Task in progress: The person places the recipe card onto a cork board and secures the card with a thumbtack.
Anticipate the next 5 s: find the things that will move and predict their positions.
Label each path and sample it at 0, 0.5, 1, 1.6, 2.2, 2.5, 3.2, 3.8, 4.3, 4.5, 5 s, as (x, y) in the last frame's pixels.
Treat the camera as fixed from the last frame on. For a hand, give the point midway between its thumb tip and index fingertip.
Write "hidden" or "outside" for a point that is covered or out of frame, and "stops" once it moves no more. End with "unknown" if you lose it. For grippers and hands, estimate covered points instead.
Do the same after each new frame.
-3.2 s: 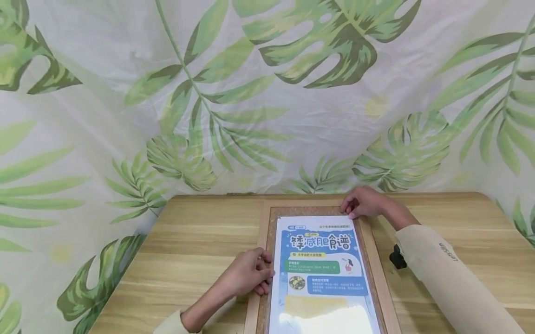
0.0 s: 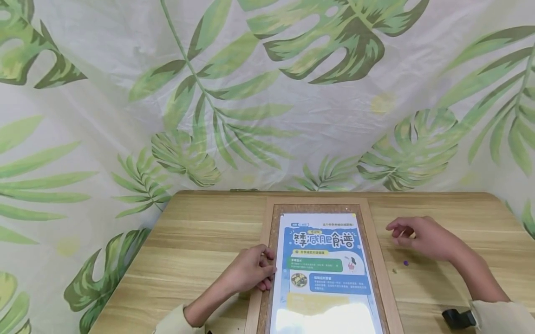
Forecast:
purple thumbtack: (405, 263) (405, 263) (405, 260) (405, 261) (400, 261) (388, 265) (369, 270) (359, 273) (352, 279) (347, 281) (331, 291)
right hand: (378, 236) (388, 255) (391, 260) (390, 262) (384, 261) (370, 265) (351, 269) (342, 273) (334, 278) (329, 281) (314, 291)

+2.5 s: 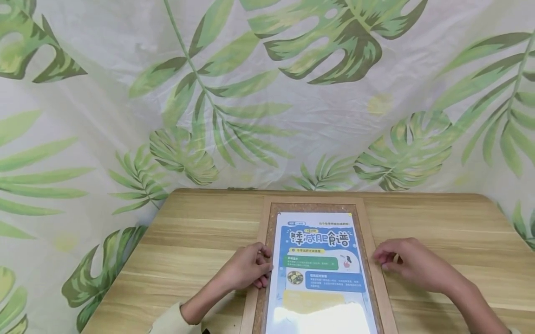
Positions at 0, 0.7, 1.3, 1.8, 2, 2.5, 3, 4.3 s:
purple thumbtack: (382, 263) (364, 268) (354, 272) (347, 277) (342, 279) (326, 289) (319, 295) (285, 319)
right hand: (365, 264) (346, 267) (337, 271) (330, 276) (324, 279) (310, 289) (304, 294) (270, 320)

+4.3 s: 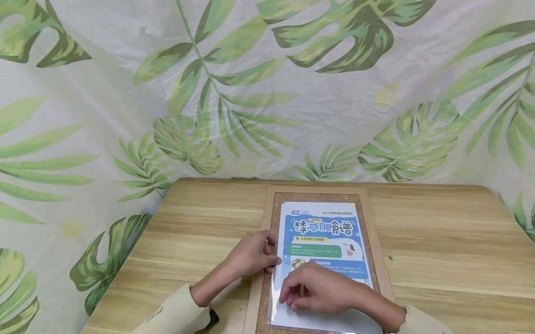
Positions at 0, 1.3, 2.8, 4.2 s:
purple thumbtack: (290, 304) (276, 318) hidden hidden
right hand: (276, 305) (262, 317) stops

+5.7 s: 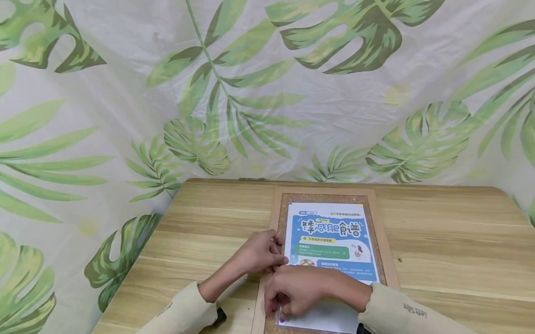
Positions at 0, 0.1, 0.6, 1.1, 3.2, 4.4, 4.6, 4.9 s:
right hand: (267, 314) (268, 313) (284, 308) (310, 296) (392, 251) (385, 261) stops

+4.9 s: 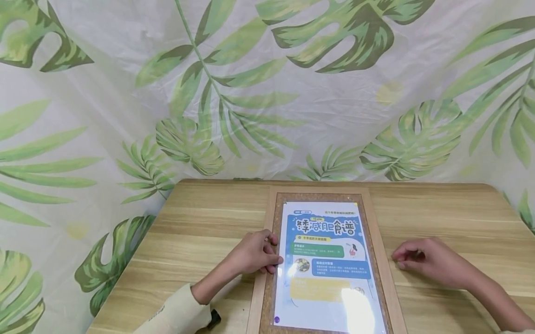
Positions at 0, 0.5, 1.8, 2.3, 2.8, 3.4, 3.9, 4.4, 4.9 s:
olive green thumbtack: (396, 262) (396, 270) (383, 315) (380, 328) (379, 331) (380, 331) (382, 332) hidden hidden
right hand: (382, 260) (383, 271) (368, 312) (365, 323) (363, 325) (362, 323) (363, 324) stops

